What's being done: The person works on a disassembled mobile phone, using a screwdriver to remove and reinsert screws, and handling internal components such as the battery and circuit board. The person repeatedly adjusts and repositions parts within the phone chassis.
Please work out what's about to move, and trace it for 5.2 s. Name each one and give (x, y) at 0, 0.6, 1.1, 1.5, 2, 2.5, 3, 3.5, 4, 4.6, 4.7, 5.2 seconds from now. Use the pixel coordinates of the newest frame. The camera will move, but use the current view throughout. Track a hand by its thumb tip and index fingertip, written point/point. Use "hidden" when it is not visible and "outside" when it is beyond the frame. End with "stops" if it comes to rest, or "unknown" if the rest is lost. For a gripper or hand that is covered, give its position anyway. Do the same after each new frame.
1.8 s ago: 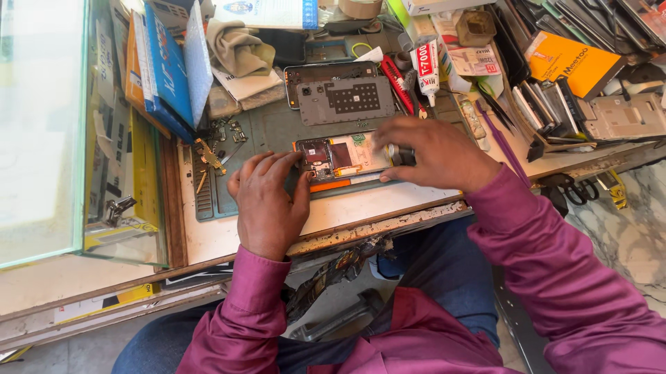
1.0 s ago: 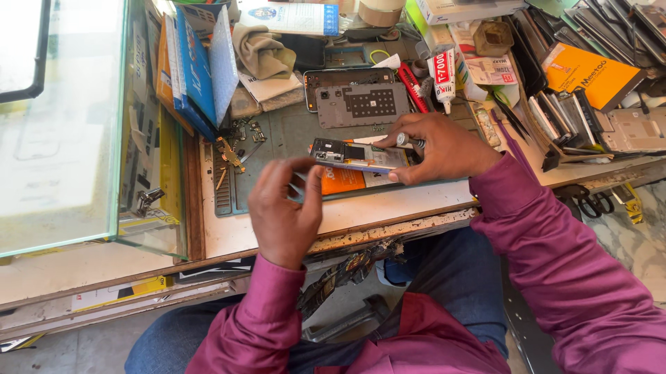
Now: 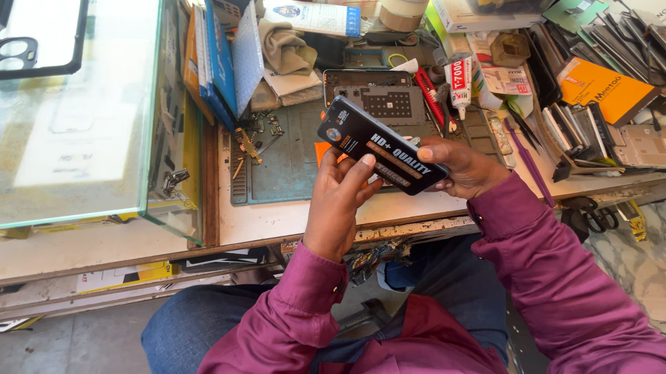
opened mobile phone: (382, 145) (376, 144) (368, 157) (370, 159) (377, 161) stops
silver precision screwdriver: (423, 139) (421, 136) (419, 148) (432, 116) (444, 98) (429, 97) (420, 104) (432, 100) (458, 131) (456, 150) stops
left hand: (365, 161)/(357, 142) (332, 182)/(308, 158) (335, 188)/(313, 156) (335, 186)/(317, 150) (345, 191)/(322, 155) (353, 194)/(321, 153) stops
right hand: (426, 150)/(402, 166) (410, 177)/(391, 127) (406, 177)/(395, 134) (425, 124)/(428, 121) (435, 108)/(438, 114) (423, 93)/(421, 92) (413, 100)/(413, 99) (430, 93)/(424, 95) (458, 126)/(449, 125) (443, 152)/(446, 146) (445, 153)/(447, 146) (444, 148)/(446, 140)

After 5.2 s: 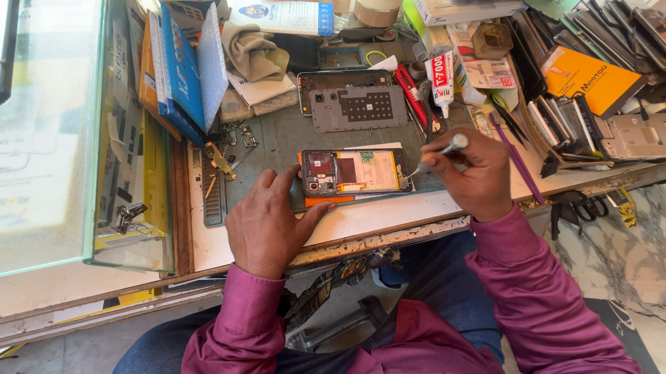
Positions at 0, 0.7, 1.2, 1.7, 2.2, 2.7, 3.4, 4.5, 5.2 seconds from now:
silver precision screwdriver: (437, 157) (439, 153) (407, 181) (432, 172) (420, 179) (413, 180) (412, 180) (336, 108) (309, 117)
left hand: (330, 207)/(294, 168) (331, 203)/(298, 160) (354, 195)/(350, 186) (358, 196)/(354, 191) (361, 200)/(357, 192) (355, 199)/(351, 197) (355, 201)/(352, 198) (305, 186)/(300, 184) (301, 183)/(295, 181)
right hand: (425, 158)/(427, 147) (434, 154)/(430, 144) (405, 190)/(401, 172) (427, 177)/(423, 163) (420, 184)/(413, 169) (415, 186)/(406, 170) (414, 185)/(405, 168) (330, 119)/(325, 65) (302, 133)/(291, 90)

